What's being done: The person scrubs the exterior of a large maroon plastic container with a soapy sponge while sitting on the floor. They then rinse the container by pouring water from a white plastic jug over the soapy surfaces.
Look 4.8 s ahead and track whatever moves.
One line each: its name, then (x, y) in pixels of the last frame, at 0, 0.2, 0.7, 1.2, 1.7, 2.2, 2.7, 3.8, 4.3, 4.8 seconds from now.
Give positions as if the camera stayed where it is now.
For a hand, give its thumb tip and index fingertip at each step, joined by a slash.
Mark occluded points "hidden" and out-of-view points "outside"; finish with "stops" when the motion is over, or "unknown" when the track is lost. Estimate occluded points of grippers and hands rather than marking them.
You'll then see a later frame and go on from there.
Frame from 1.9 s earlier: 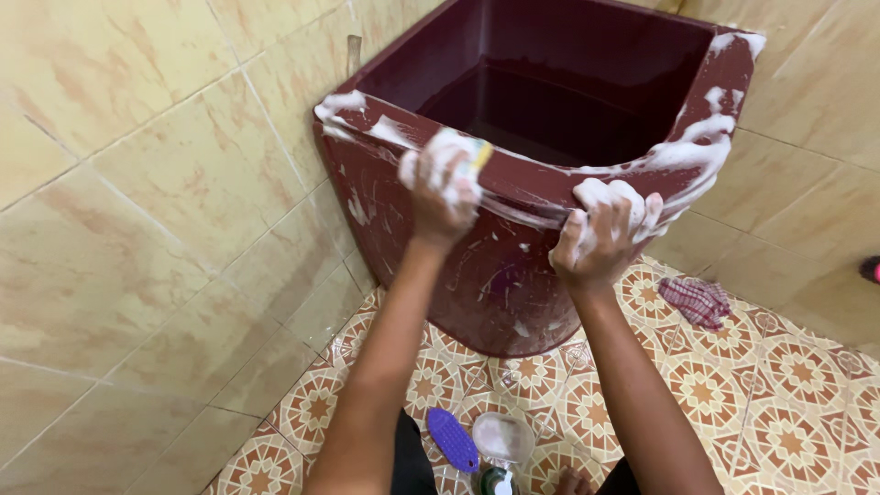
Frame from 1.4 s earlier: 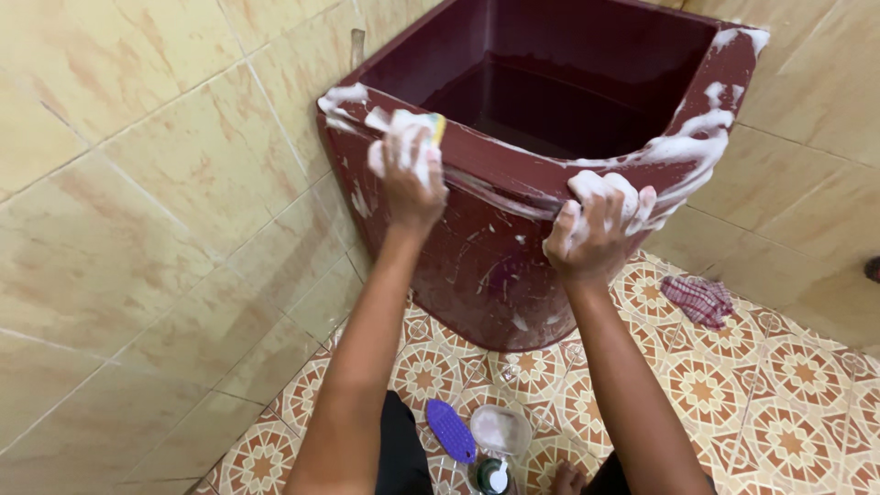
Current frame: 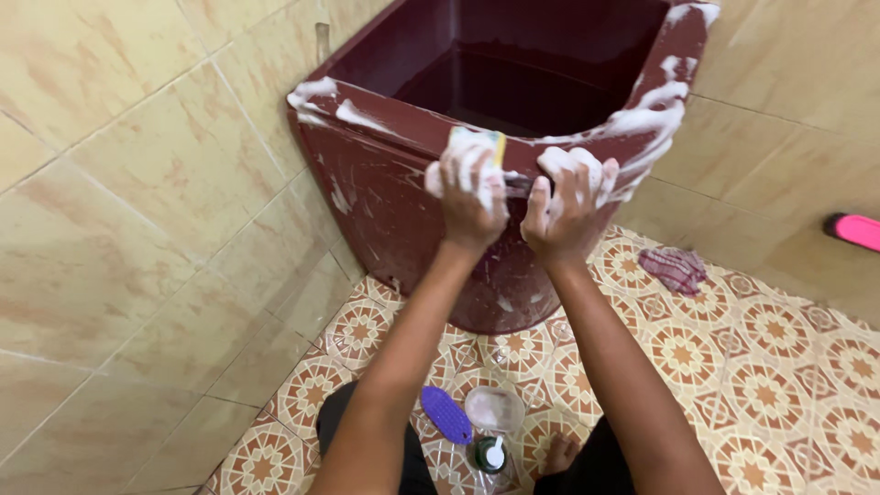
yellow and green sponge: (478, 148) (521, 158) (574, 169) (678, 131) (680, 133) (656, 130) (620, 158) (637, 156) (668, 167) (609, 253)
left hand: (497, 173)/(488, 148) (530, 187)/(526, 161) (518, 188)/(511, 159) (519, 187)/(511, 165) (517, 185)/(509, 163) (515, 187)/(507, 164) stops
right hand: (543, 179)/(557, 160) (549, 184)/(554, 156) (559, 188)/(570, 167) (669, 149)/(669, 125) (672, 131)/(677, 128) (643, 142)/(643, 130) (603, 177)/(616, 159) (624, 172)/(638, 154) (642, 190)/(661, 177) (602, 254)/(612, 253)

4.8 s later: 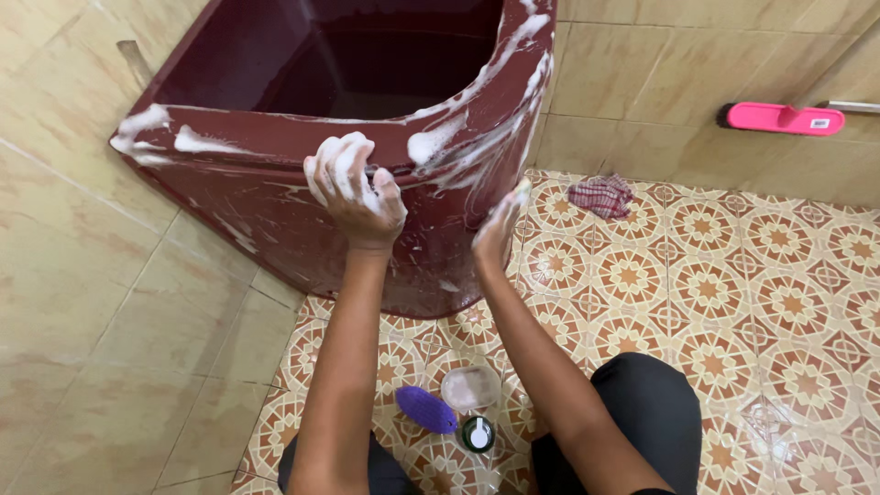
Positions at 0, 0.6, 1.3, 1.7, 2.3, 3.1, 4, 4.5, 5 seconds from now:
yellow and green sponge: (517, 198) (499, 220) (486, 194) (503, 253) (480, 185) (466, 223) (394, 208) (308, 199) (307, 207)
left hand: (381, 169)/(365, 144) (388, 169)/(369, 143) (416, 246)/(354, 227) (425, 257)/(354, 238) (417, 255)/(353, 233) (388, 255)/(351, 235) (418, 237)/(383, 214) (339, 214)/(313, 201) (342, 212)/(302, 199)
right hand: (510, 202)/(522, 196) (470, 236)/(502, 225) (467, 220)/(499, 199) (486, 268)/(506, 259) (451, 216)/(480, 196) (446, 257)/(465, 229) (428, 238)/(440, 189) (424, 233)/(436, 189) (436, 231)/(444, 186)

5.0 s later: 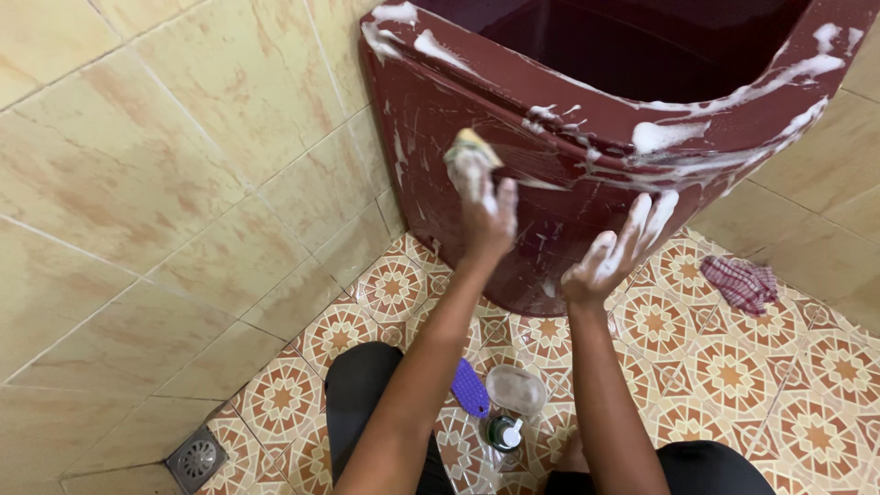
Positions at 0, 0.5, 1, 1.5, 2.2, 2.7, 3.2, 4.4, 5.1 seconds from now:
yellow and green sponge: (473, 155) (466, 138) (430, 93) (501, 183) (404, 164) (411, 153) (424, 171) (446, 188) (477, 148)
left hand: (507, 175)/(469, 146) (496, 165)/(467, 138) (456, 114)/(426, 91) (537, 213)/(515, 177) (418, 163)/(398, 151) (399, 158)/(411, 153) (432, 177)/(420, 169) (466, 210)/(455, 201) (502, 188)/(496, 159)
right hand: (616, 236)/(647, 193) (599, 228)/(630, 187) (589, 220)/(627, 187) (585, 227)/(627, 191) (565, 212)/(619, 186) (564, 217)/(613, 185) (564, 215)/(616, 183) (560, 215)/(613, 184) (556, 216)/(602, 192)

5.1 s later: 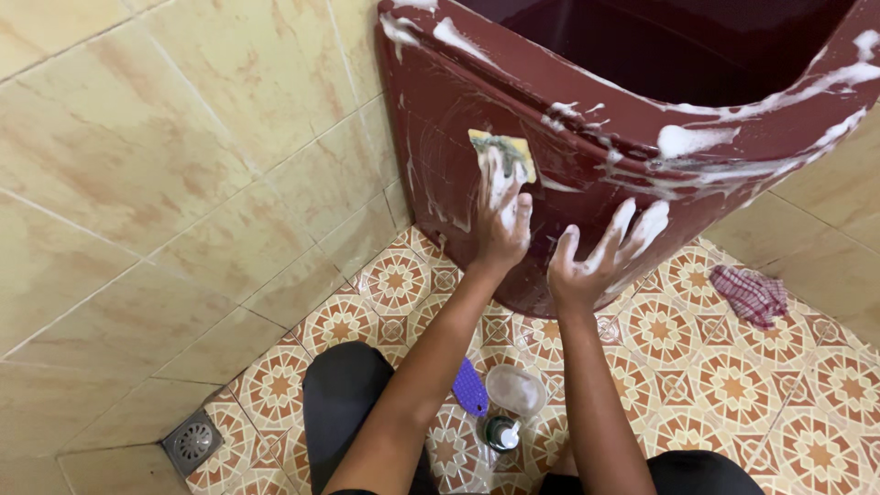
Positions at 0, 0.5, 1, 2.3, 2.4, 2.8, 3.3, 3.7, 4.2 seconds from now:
yellow and green sponge: (503, 155) (506, 228) (546, 171) (545, 245) (535, 259) (536, 232) (513, 216) (476, 235) (451, 162)
left hand: (525, 197)/(520, 168) (528, 264)/(519, 243) (566, 218)/(561, 190) (570, 281)/(565, 253) (555, 297)/(555, 268) (582, 273)/(563, 234) (552, 248)/(527, 216) (500, 240)/(478, 234) (465, 180)/(447, 163)
right hand: (575, 230)/(626, 209) (583, 235)/(629, 226) (608, 241)/(658, 220) (678, 238)/(710, 221) (675, 238)/(708, 223) (666, 234)/(705, 221) (573, 221)/(636, 199) (567, 219)/(636, 194) (563, 223)/(627, 195)

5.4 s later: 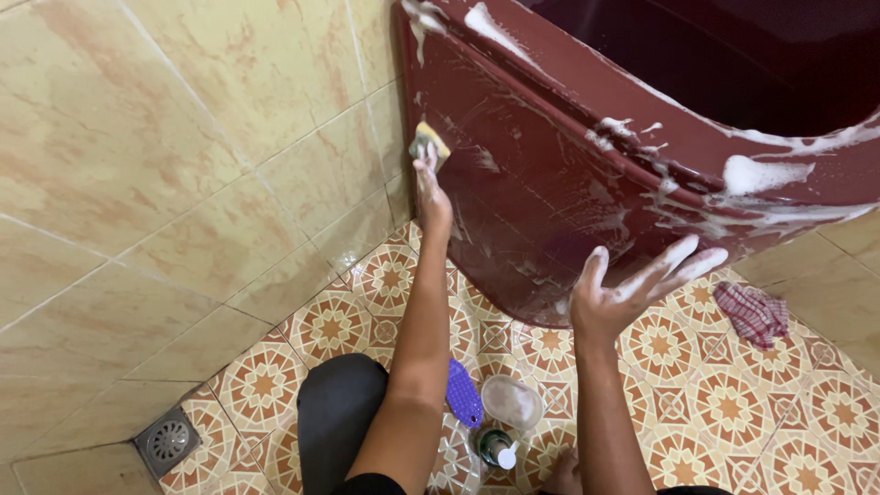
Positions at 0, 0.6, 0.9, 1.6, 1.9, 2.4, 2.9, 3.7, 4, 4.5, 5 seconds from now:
yellow and green sponge: (429, 146) (433, 192) (457, 109) (448, 197) (455, 106) (484, 104) (467, 179) (456, 180) (469, 159) (524, 173) (567, 196)
left hand: (417, 168)/(429, 149) (415, 184)/(430, 189) (438, 144)/(452, 103) (472, 223)/(465, 202) (482, 150)/(474, 132) (518, 157)/(496, 139) (492, 207)/(476, 198) (477, 190)/(475, 185) (492, 185)/(489, 166) (554, 222)/(530, 190) (584, 267)/(571, 224)
right hand: (609, 248)/(686, 252) (602, 247)/(685, 232) (603, 248)/(690, 230) (600, 255)/(669, 234) (599, 253)/(670, 230) (603, 251)/(675, 228) (598, 253)/(669, 230) (594, 248)/(665, 228) (587, 250)/(643, 238) (586, 252)/(640, 245) (574, 262)/(612, 229)

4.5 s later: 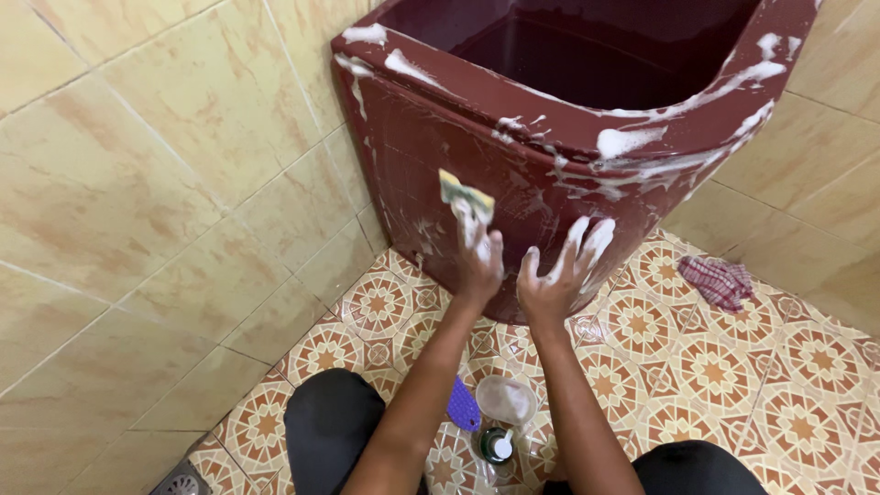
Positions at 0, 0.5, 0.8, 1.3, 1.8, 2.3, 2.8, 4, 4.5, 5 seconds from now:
yellow and green sponge: (466, 197) (506, 209) (525, 196) (601, 204) (572, 274) (602, 233) (562, 275) (629, 165) (686, 145) (691, 159)
left hand: (497, 232)/(477, 210) (533, 265)/(514, 232) (536, 264)/(520, 223) (541, 254)/(485, 206) (539, 263)/(480, 196) (536, 261)/(477, 195) (532, 264)/(476, 199) (586, 145)/(570, 146) (590, 132)/(579, 131) (588, 127)/(576, 122)
right hand: (531, 252)/(574, 238) (509, 260)/(534, 228) (497, 256)/(515, 218) (545, 256)/(587, 235) (536, 302)/(562, 281) (549, 272)/(587, 246) (528, 296)/(554, 276) (589, 191)/(620, 167) (675, 154)/(681, 136) (687, 181)/(691, 154)

